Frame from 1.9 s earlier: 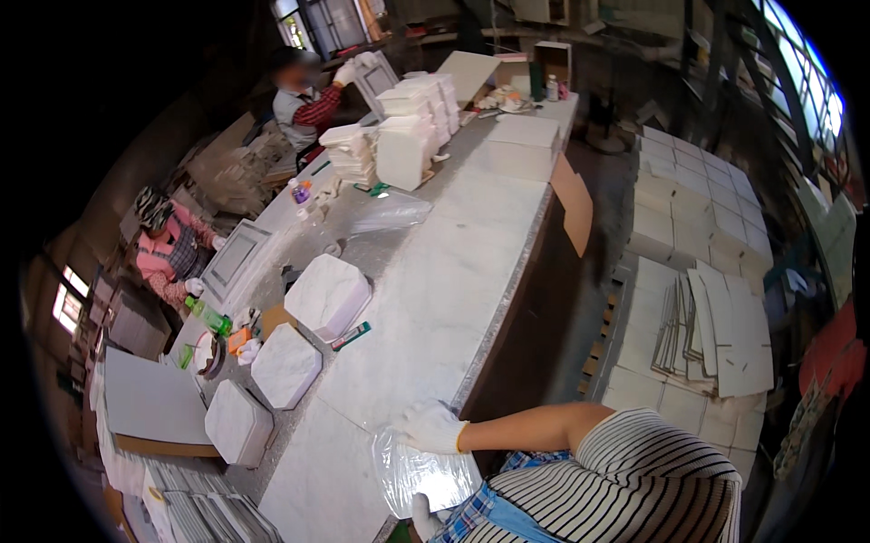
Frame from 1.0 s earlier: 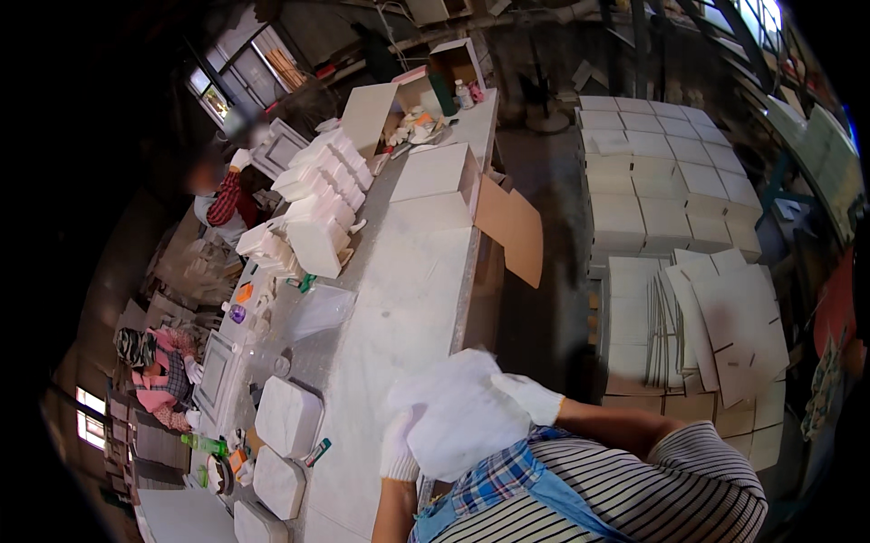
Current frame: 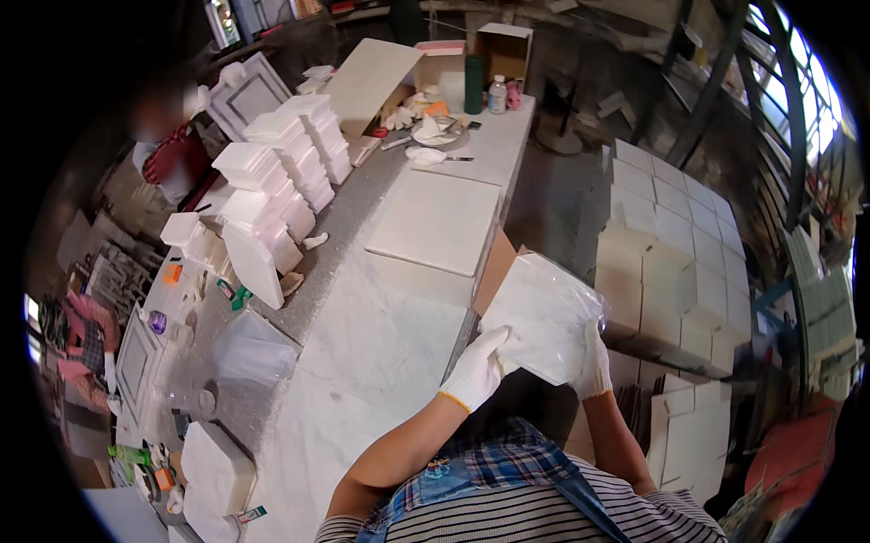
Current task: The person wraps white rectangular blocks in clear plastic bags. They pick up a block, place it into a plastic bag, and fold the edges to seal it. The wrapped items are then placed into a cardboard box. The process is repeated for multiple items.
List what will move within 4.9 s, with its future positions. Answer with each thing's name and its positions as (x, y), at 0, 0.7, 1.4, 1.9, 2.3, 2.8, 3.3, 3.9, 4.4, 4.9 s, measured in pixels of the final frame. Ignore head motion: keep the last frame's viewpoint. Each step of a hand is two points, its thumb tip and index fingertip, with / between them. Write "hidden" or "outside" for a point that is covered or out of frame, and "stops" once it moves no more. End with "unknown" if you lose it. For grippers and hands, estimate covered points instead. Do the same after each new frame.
white marble block wrapped in clear plastic: (541, 318) (512, 259) (491, 236) (486, 228) (480, 228) (480, 251) stops
left hand: (503, 331)/(510, 319) (479, 292)/(482, 293) (503, 248)/(479, 230) (482, 231)/(466, 217) (482, 232)/(465, 216) (508, 290)/(505, 274) (636, 275)/(632, 247) (603, 322)/(596, 287) (431, 448)/(424, 438) (444, 428)/(442, 422)
right hand: (591, 320)/(572, 314) (528, 254)/(518, 255) (485, 260)/(470, 272) (477, 275)/(467, 281) (474, 280)/(469, 292) (507, 321)/(506, 334) (506, 343)/(511, 355) (504, 391)/(508, 391) (477, 418)/(476, 415) (522, 395)/(527, 398)

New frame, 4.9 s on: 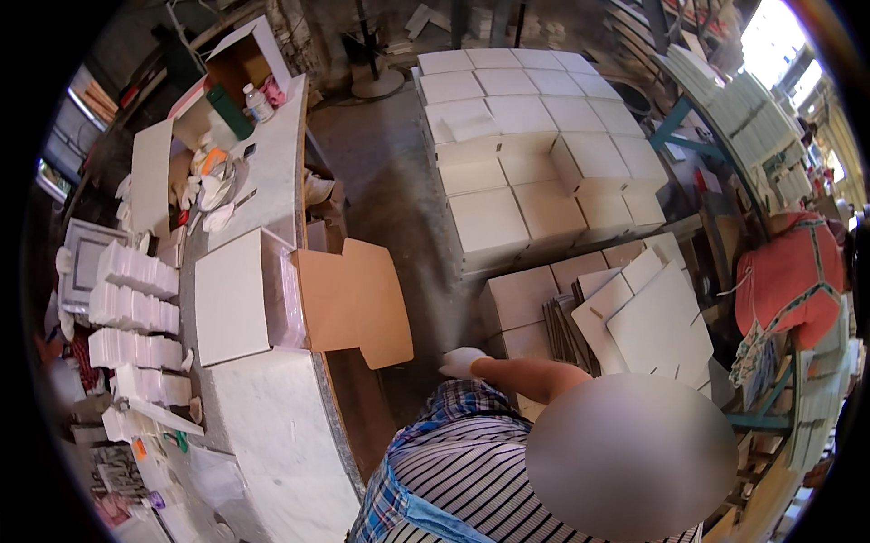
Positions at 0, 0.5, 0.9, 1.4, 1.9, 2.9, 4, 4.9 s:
left hand: (375, 457)/(373, 449) (377, 446)/(378, 440) (382, 453)/(384, 448) (384, 467)/(387, 462) (389, 501)/(393, 496) outside outside outside
right hand: (441, 372)/(451, 370) (462, 362)/(473, 362) (439, 359)/(448, 355) (433, 390)/(440, 381) (428, 428)/(432, 418) (333, 525)/(334, 515) (339, 532)/(338, 519) (332, 532)/(327, 519)

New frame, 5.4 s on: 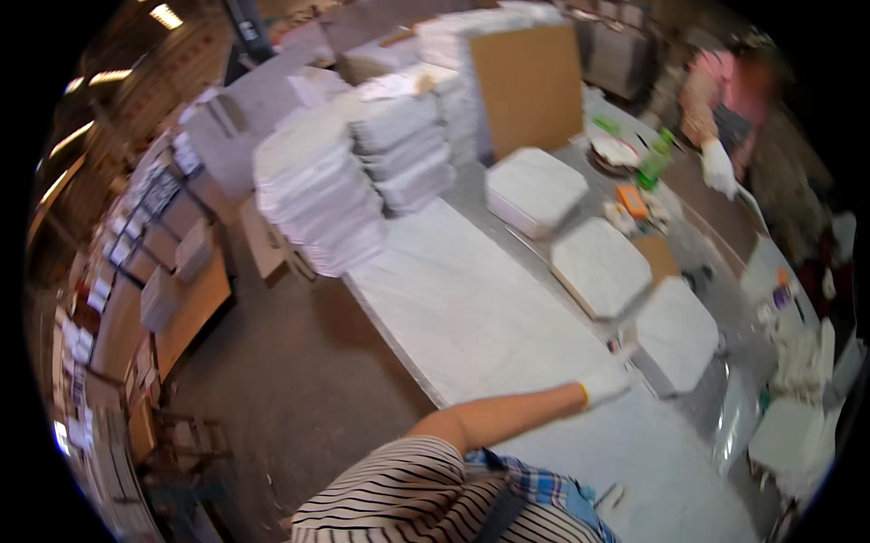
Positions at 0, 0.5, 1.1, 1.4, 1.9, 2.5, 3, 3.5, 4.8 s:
left hand: (636, 377)/(635, 348) (627, 359)/(624, 334) (629, 356)/(619, 320) (629, 350)/(619, 314) (637, 351)/(624, 313) (639, 356)/(628, 319) (632, 368)/(624, 328) (636, 366)/(626, 328) (630, 338)/(616, 305)
right hand: (618, 484)/(621, 486) (616, 486)/(616, 486) (642, 436)/(644, 429) (657, 415)/(666, 406) (689, 378)/(691, 377) (693, 375)/(686, 376) (694, 379)/(685, 380) (693, 380)/(684, 381) (669, 390)/(659, 399)

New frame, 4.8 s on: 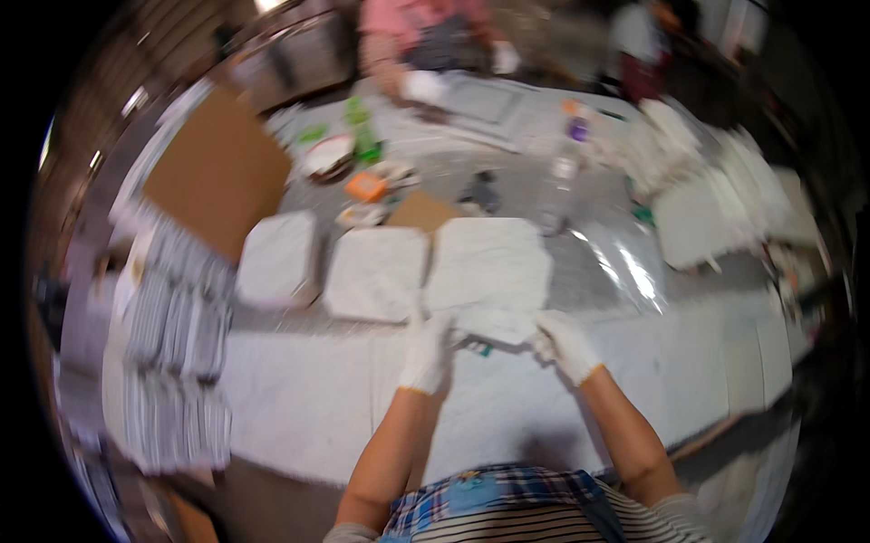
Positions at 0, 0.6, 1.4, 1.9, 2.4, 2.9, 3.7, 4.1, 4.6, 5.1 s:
clear plastic bag: (618, 265) (635, 263) (628, 264) (620, 279) (609, 258) (593, 274) (567, 308) (569, 300) (516, 314) (513, 318)
left hand: (450, 315)/(420, 292) (452, 331)/(420, 305) (567, 300)/(564, 292) (587, 263)/(586, 272) (459, 208)/(456, 211) (524, 246)/(523, 251) (543, 296)/(533, 315) (464, 293)/(464, 300) (480, 304)/(474, 291) (481, 310)/(481, 314)
right hand: (536, 313)/(534, 328) (587, 283)/(600, 268) (589, 284)/(590, 275) (610, 280)/(607, 276) (731, 263)/(728, 258) (635, 256)/(636, 238) (596, 308)/(596, 304) (710, 249)/(710, 241) (520, 363)/(537, 309) (508, 364)/(508, 328)

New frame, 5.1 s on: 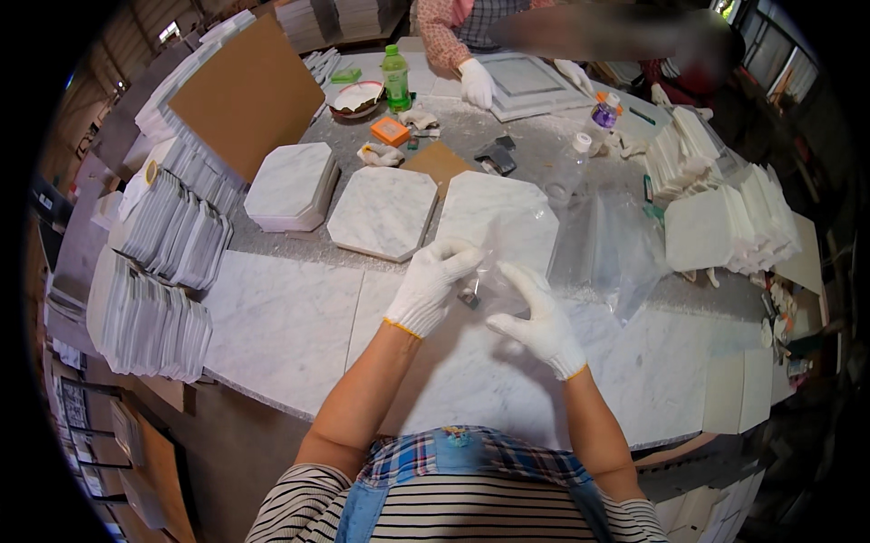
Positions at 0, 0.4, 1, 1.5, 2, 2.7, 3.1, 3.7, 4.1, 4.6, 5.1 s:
clear plastic bag: (506, 258) (515, 263) (551, 245) (513, 233) (439, 292) (382, 286) (372, 382) (504, 393) (519, 400) (522, 400) (517, 394)
left hand: (476, 252)/(475, 257) (475, 259)/(471, 261) (345, 232)/(345, 232) (320, 240)/(320, 222) (144, 276)/(154, 231) (91, 359)/(92, 353) (152, 214)/(156, 208) (492, 275)/(498, 273) (497, 351)/(485, 326) (532, 440)/(542, 419) (516, 454)/(533, 440)
right hand: (492, 312)/(499, 277) (551, 268)/(550, 263) (765, 256)/(772, 248) (546, 268)/(550, 223) (582, 275)/(588, 248) (491, 329)/(494, 309) (464, 458)/(467, 444) (521, 494)/(521, 490) (522, 485)/(520, 482) (537, 500)/(531, 495) (541, 486)/(538, 482)

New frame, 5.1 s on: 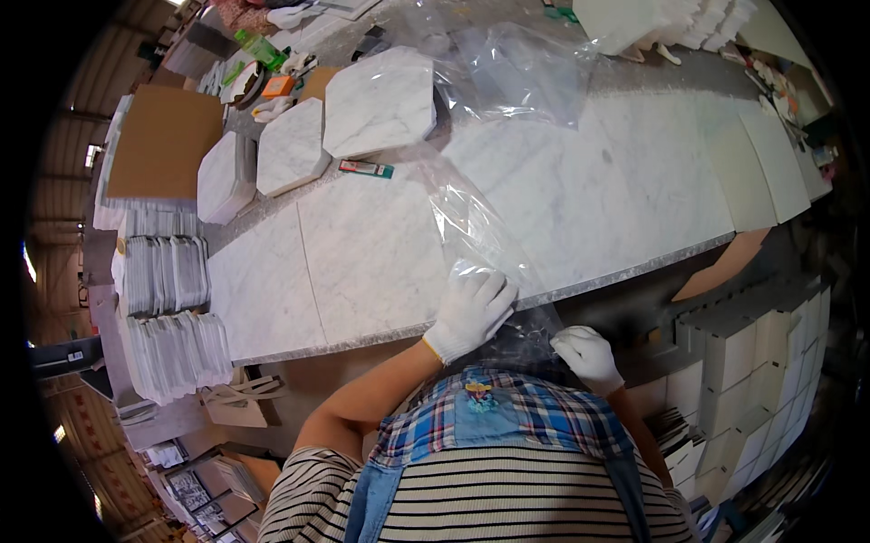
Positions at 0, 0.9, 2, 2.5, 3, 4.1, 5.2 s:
clear plastic bag: (483, 244) (485, 227) (470, 183) (462, 163) (476, 174) (494, 131) (435, 229)
left hand: (508, 312)/(516, 288) (478, 306)/(478, 282) (424, 163)/(450, 157) (430, 140)/(439, 138) (453, 150)/(462, 148) (436, 187)/(447, 177) (439, 187)/(435, 183)
right hand: (560, 344)/(557, 340) (562, 275)/(566, 255) (482, 147)/(474, 144) (490, 122)/(481, 119) (502, 104)/(475, 119) (613, 35)/(612, 38) (430, 304)/(446, 276)

